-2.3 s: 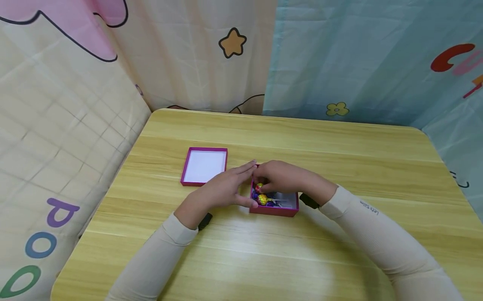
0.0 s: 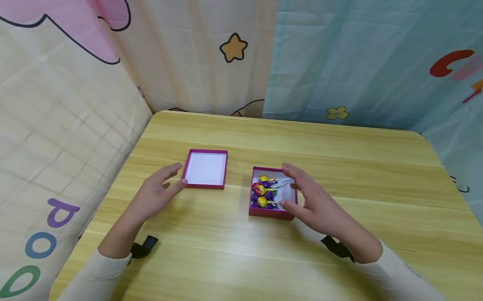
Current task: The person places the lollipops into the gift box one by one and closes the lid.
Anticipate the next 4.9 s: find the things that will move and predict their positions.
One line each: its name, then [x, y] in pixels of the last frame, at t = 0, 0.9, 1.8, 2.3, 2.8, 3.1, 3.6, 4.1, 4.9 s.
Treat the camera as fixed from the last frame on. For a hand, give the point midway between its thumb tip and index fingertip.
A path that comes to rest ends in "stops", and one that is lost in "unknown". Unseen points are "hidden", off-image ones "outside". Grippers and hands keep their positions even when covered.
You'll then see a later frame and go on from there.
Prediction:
pink gift box lid: [205, 169] [205, 169] [206, 169] [206, 159] [222, 150] [246, 147] [265, 160] [274, 176] [276, 186]
left hand: [182, 174] [180, 173] [189, 167] [184, 161] [201, 152] [220, 148] [238, 159] [253, 191] [255, 203]
right hand: [278, 185] [209, 186] [214, 178] [218, 169] [245, 154] [267, 149] [281, 165] [293, 189] [294, 206]

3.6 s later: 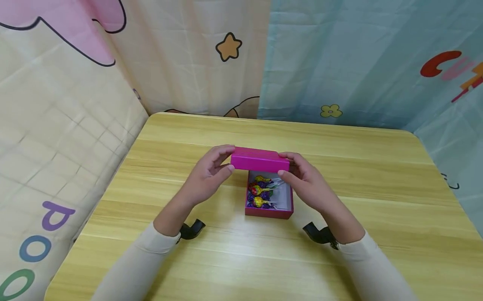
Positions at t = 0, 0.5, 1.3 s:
pink gift box lid: [260, 159] [270, 174] [272, 184]
left hand: [234, 158] [249, 190] [252, 201]
right hand: [277, 163] [288, 187] [290, 204]

